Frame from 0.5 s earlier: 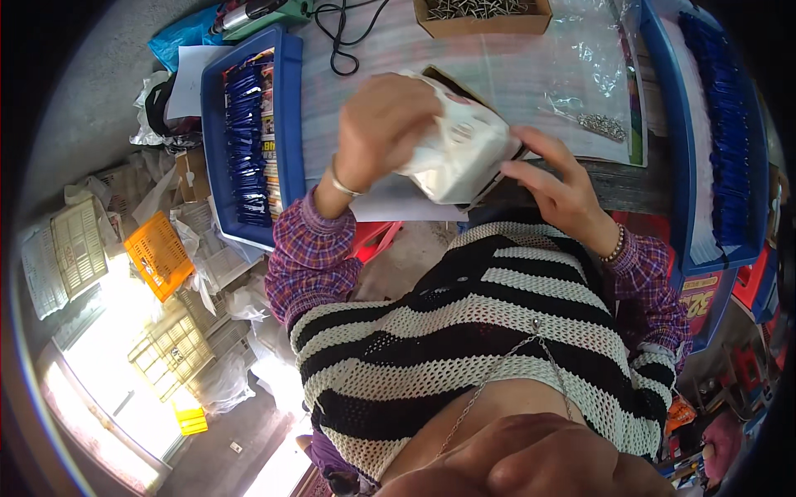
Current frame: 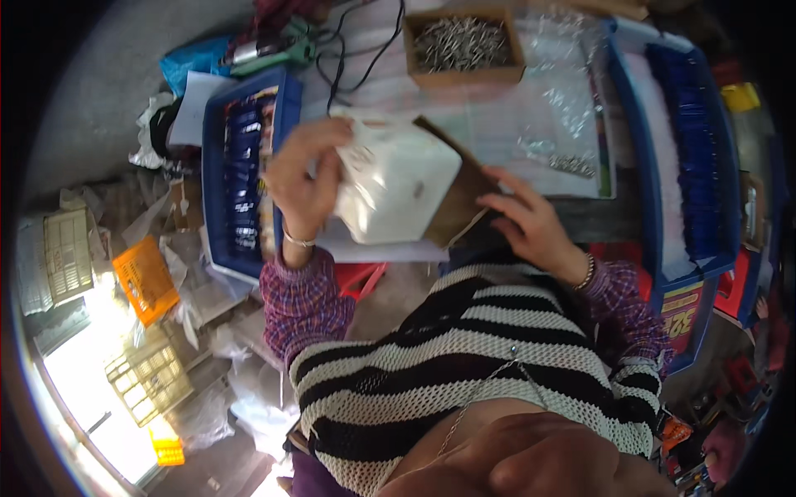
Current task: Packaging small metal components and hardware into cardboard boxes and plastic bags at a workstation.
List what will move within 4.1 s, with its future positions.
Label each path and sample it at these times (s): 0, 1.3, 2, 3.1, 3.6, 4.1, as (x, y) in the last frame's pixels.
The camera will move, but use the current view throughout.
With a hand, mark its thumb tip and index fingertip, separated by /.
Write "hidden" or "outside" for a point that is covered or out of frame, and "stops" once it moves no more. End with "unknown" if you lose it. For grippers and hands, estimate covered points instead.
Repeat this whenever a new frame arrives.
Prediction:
white tissue pack: (392, 179) (429, 199) (424, 204) (345, 51) outside outside
small open cardboard box: (456, 189) (437, 202) (426, 208) (371, 51) outside outside
left hand: (339, 148)/(346, 135) (436, 240)/(439, 222) (412, 248)/(413, 236) (345, 115)/(350, 106) outside outside
right hand: (501, 222)/(485, 199) (492, 238)/(478, 171) (501, 230)/(486, 174) (513, 218)/(504, 170) (533, 215)/(524, 187) (536, 215)/(528, 191)

